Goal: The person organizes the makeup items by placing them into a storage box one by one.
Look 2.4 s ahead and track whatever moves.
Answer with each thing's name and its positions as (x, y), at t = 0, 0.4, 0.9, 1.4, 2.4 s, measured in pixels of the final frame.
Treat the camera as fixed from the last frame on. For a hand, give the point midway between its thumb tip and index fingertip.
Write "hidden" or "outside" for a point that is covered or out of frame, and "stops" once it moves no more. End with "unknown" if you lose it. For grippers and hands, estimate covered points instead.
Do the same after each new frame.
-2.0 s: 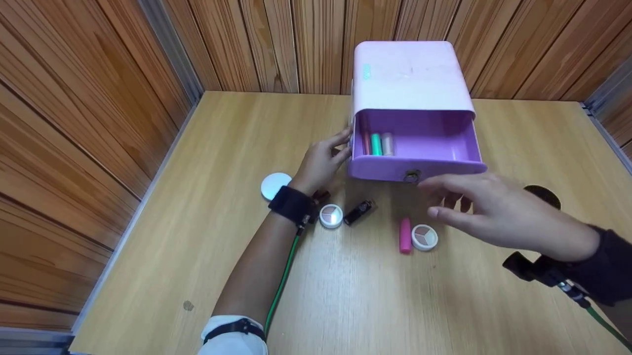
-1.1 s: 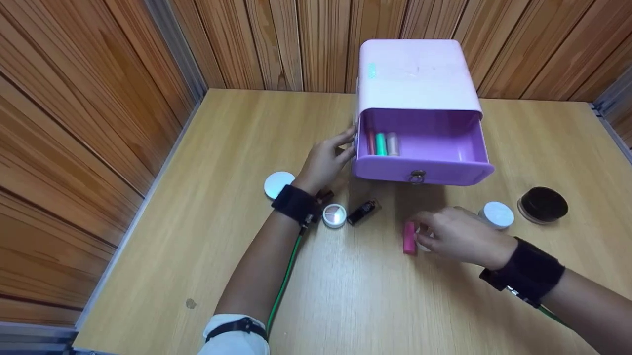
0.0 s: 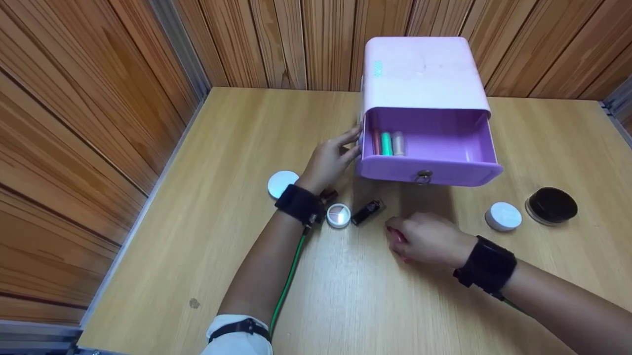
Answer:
pink lip balm tube: (398, 240) (392, 250) (391, 258) (414, 225) hidden
right hand: (397, 241) (388, 248) (385, 256) (409, 220) unknown

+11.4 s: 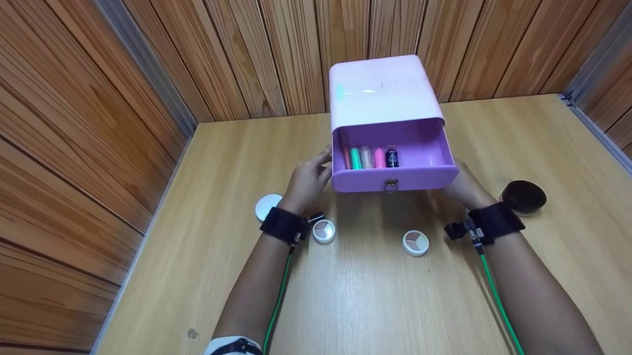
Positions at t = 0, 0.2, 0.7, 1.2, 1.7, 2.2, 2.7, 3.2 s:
slim black lipstick with metal band: (315, 219) (315, 219) (315, 219) (315, 219) (315, 215) (312, 201) (304, 157) (345, 126)
left hand: (338, 153) (338, 153) (332, 168) (318, 212) (321, 212) (320, 198) (309, 152) (351, 122)

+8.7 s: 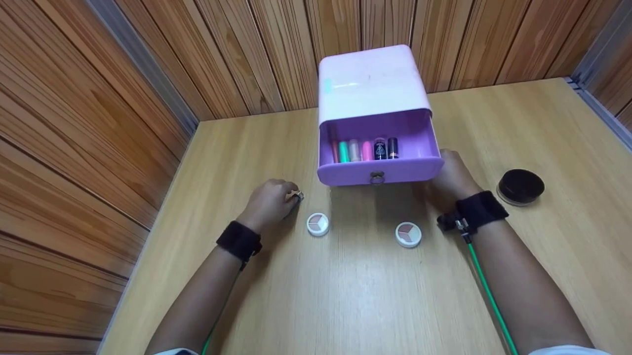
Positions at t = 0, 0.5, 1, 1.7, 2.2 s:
black lipstick with clear cap: (295, 199) (297, 198) (296, 187) (291, 154) (314, 132)
left hand: (303, 196) (304, 197) (306, 184) (302, 149) (322, 130)

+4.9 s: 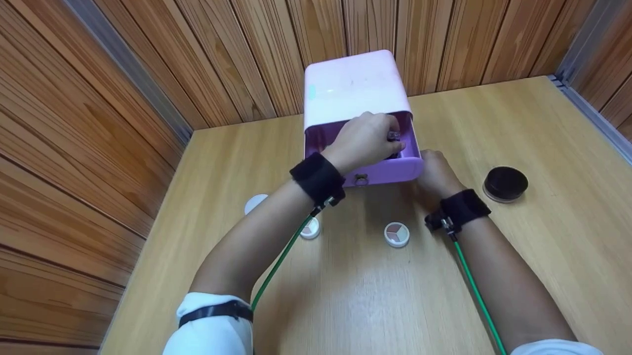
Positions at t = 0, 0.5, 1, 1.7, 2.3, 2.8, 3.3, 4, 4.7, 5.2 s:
purple storage box drawer: (363, 168) (363, 168) (363, 168) (363, 168) (363, 168) (363, 168) (363, 166) (362, 160) (361, 143) (360, 133)
left hand: (407, 142) (395, 151) (396, 154) (346, 135) (301, 169) (312, 189) (315, 186) (314, 182) (315, 162) (315, 151)
right hand: (416, 170) (416, 170) (418, 169) (419, 163) (429, 154) (430, 180) (424, 180) (423, 169) (419, 150) (415, 138)

